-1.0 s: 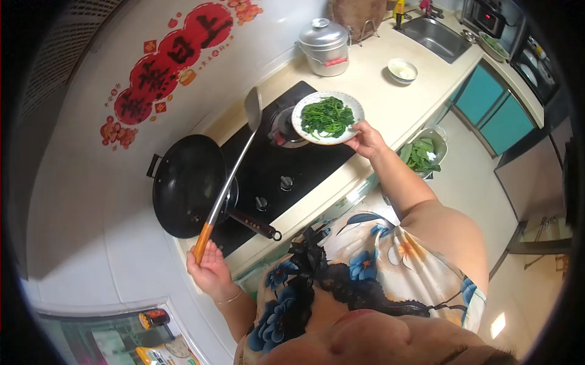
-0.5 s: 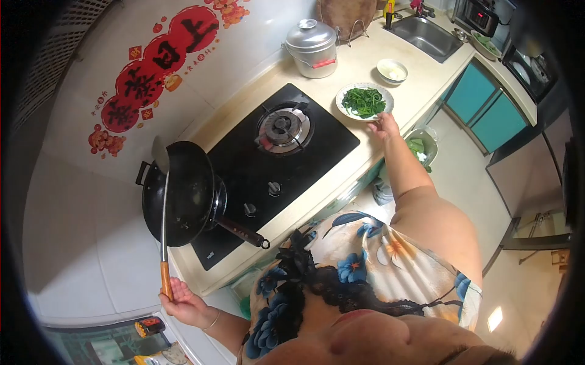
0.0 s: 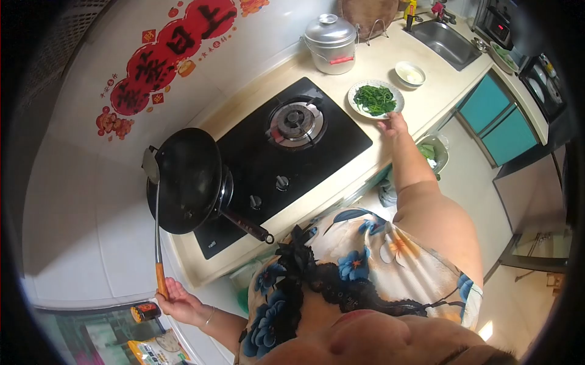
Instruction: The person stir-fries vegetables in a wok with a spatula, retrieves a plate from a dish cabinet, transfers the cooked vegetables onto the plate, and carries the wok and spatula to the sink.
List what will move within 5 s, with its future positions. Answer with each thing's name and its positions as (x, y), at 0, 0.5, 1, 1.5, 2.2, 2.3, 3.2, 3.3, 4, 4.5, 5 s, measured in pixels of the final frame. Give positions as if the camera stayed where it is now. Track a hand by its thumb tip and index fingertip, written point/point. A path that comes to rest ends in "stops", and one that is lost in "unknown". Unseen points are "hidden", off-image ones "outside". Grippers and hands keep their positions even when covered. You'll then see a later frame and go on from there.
black wok: (186, 181) (186, 181) (186, 181) (186, 183) (228, 188) (259, 186) (519, 123) (523, 120) (513, 78) (483, 48) (471, 44)
metal spatula with wooden handle: (156, 224) (160, 235) (162, 240) (165, 244) (167, 227) (183, 224) (497, 103) (498, 94) (495, 65) (467, 33) (461, 40)
left hand: (156, 296)/(161, 283) (159, 297)/(163, 287) (160, 297)/(163, 288) (163, 302)/(165, 294) (170, 317)/(171, 300) (186, 327)/(189, 309) (469, 132)/(471, 126) (476, 116)/(478, 112) (501, 93)/(500, 90) (464, 45)/(464, 45) (461, 48)/(459, 49)
right hand: (388, 113)/(390, 107) (386, 112)/(383, 115) (264, 196)/(265, 200) (232, 228)/(223, 233) (314, 260)/(307, 261) (362, 272)/(354, 273) (528, 191)/(525, 189) (530, 180)/(527, 178) (526, 101)/(526, 103) (500, 69)/(498, 69) (489, 72)/(488, 71)

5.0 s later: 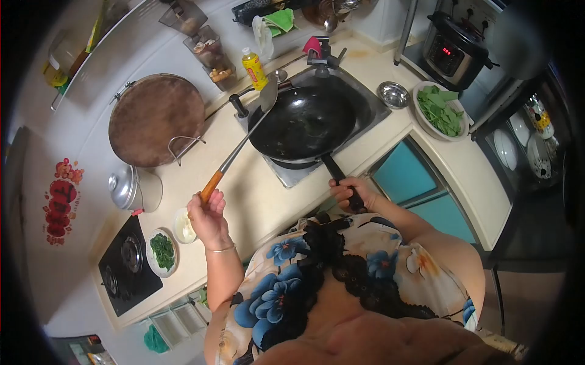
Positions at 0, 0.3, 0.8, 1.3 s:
metal spatula with wooden handle: (241, 143) (261, 146) (290, 152) (297, 153)
left hand: (194, 197)/(201, 193) (217, 190)/(223, 188) (267, 180)/(264, 181) (278, 177)/(275, 175)
right hand: (342, 182)/(337, 183) (343, 185)/(338, 184) (332, 182)/(336, 194) (347, 128)/(352, 134)

